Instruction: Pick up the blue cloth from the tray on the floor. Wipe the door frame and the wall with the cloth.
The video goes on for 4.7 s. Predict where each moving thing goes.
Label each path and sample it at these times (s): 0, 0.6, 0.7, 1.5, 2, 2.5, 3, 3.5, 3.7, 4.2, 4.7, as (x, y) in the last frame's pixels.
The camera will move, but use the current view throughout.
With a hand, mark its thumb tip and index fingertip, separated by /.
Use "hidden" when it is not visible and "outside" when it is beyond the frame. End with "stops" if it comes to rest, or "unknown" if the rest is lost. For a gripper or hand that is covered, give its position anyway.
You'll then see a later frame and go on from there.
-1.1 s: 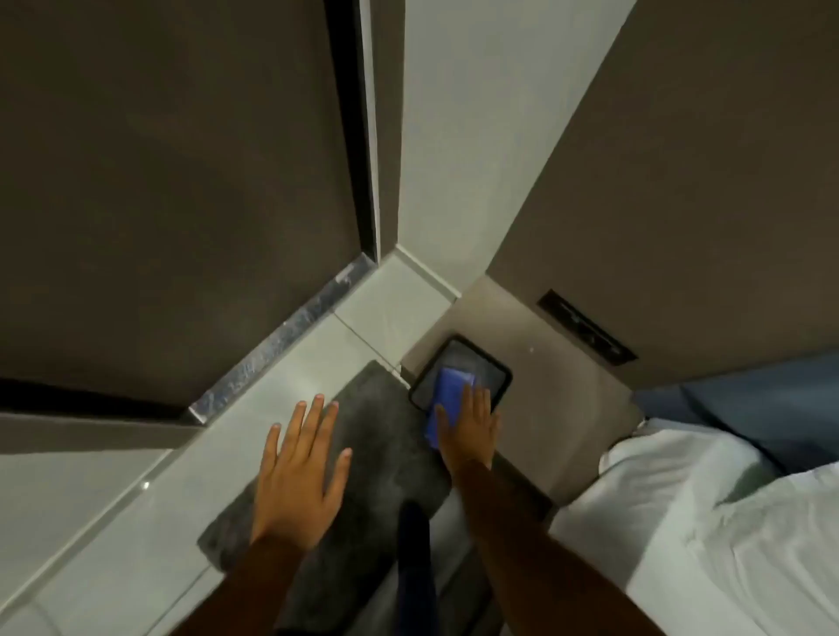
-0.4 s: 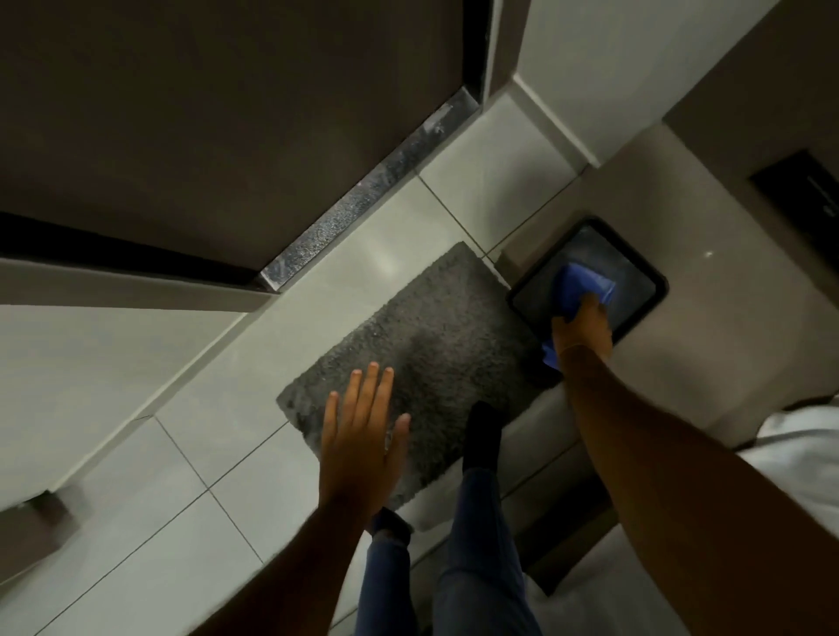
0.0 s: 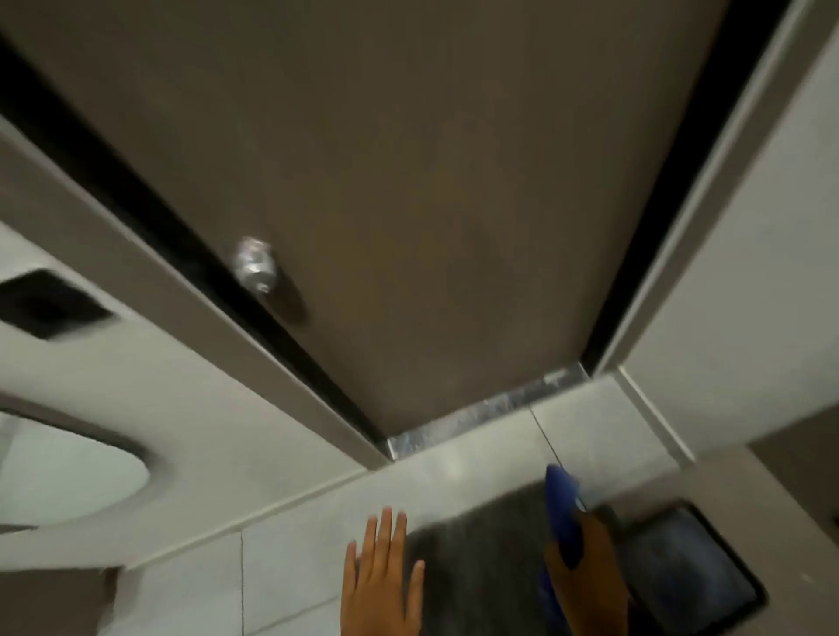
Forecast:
blue cloth: (562, 531) outside outside hidden hidden (190, 286) (25, 199) hidden hidden (311, 68) outside
left hand: (414, 543)/(394, 499) outside outside unknown
right hand: (535, 542)/(539, 515) outside outside unknown

